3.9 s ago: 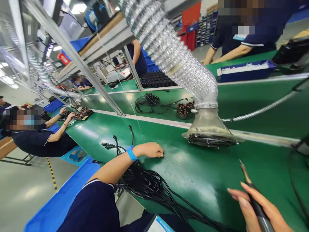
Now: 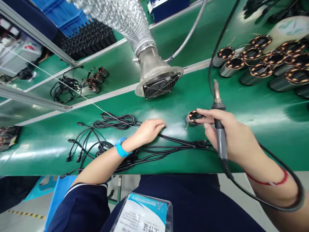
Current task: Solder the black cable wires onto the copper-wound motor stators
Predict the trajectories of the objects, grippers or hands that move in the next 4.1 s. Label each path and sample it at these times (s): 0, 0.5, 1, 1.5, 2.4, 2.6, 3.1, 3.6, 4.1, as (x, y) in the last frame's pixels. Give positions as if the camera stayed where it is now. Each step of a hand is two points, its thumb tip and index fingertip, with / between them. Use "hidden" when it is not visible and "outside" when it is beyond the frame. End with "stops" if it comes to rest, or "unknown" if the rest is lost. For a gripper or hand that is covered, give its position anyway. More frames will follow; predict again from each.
soldering iron: (220, 126) (182, 121) (186, 124) (189, 122) (252, 121) (246, 126) (240, 128) (197, 122) (196, 122)
copper-wound motor stator: (195, 118) (172, 121) (176, 124) (178, 122) (184, 116) stops
black power cable: (118, 121) (115, 122) (116, 120) (118, 120) (122, 120) (124, 118) (122, 119) (117, 120) (115, 119)
thin solder wire: (106, 112) (100, 112) (111, 108) (111, 110) (118, 107) (117, 113) (117, 108) (113, 113) (113, 114)
left hand: (163, 125)/(166, 129) (162, 125)/(161, 128) (173, 117)/(166, 122) (172, 115)/(169, 125) (176, 136)/(169, 136) (178, 134)/(167, 133) (176, 131)/(169, 132) (180, 123)/(175, 118) (177, 123)/(173, 132)
right hand: (205, 125)/(200, 109) (173, 126)/(169, 116) (172, 130)/(173, 117) (174, 128)/(175, 115) (221, 116)/(234, 97) (214, 123)/(226, 107) (209, 126)/(224, 107) (178, 127)/(183, 110) (177, 125)/(184, 114)

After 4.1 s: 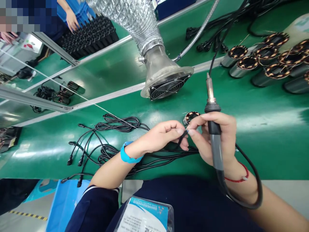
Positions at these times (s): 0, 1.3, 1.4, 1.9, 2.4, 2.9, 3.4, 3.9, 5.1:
soldering iron: (214, 129) (222, 138) (222, 138) (221, 138) (221, 132) (203, 121) (208, 124) (228, 152) (221, 138)
thin solder wire: (118, 119) (130, 111) (130, 111) (131, 111) (132, 110) (131, 111) (128, 112) (128, 115) (128, 115)
left hand: (191, 129)/(184, 138) (179, 114)/(179, 118) (179, 114)/(179, 118) (179, 115)/(179, 118) (180, 114)/(179, 116) (181, 115)/(179, 117) (177, 123)/(177, 125) stops
right hand: (189, 130)/(201, 119) (206, 133)/(206, 122) (205, 133)/(206, 123) (206, 133)/(206, 122) (200, 125)/(203, 107) (186, 119)/(190, 102) (192, 119)/(195, 103) (210, 145)/(209, 138) (199, 128)/(202, 111)

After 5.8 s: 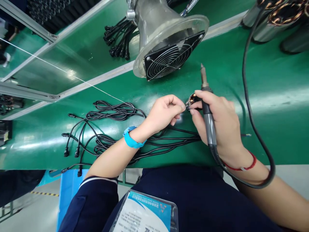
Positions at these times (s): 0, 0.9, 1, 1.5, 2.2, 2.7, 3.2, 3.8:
soldering iron: (208, 115) (213, 113) (214, 107) (248, 139) (241, 147) (240, 148) (244, 123) (219, 109)
thin solder wire: (116, 99) (121, 98) (122, 97) (126, 99) (124, 100) (124, 101) (122, 100) (116, 99)
right hand: (192, 110)/(193, 92) (194, 109)/(192, 90) (195, 105)/(194, 86) (220, 128)/(232, 112) (215, 139)/(216, 133) (213, 138)/(214, 131) (213, 112)/(224, 87) (197, 109)/(199, 87)

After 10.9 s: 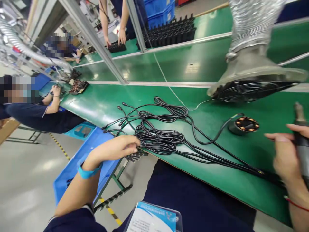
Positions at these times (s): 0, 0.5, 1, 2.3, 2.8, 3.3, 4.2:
soldering iron: hidden outside (273, 139) hidden outside outside outside
copper-wound motor stator: (244, 126) (244, 126) (246, 125) (226, 111) stops
black power cable: (171, 113) (171, 113) (168, 113) (149, 94) stops
thin solder wire: (179, 100) (171, 87) (152, 79) (151, 60) (221, 55) (197, 74) (168, 96)
tied bundle of black cables: (133, 153) (103, 162) (103, 162) hidden hidden hidden hidden
left hand: (137, 148)/(139, 146) (201, 100)/(199, 102) (160, 106)/(163, 104) (178, 60)/(175, 64) (268, 101)/(257, 104) unknown

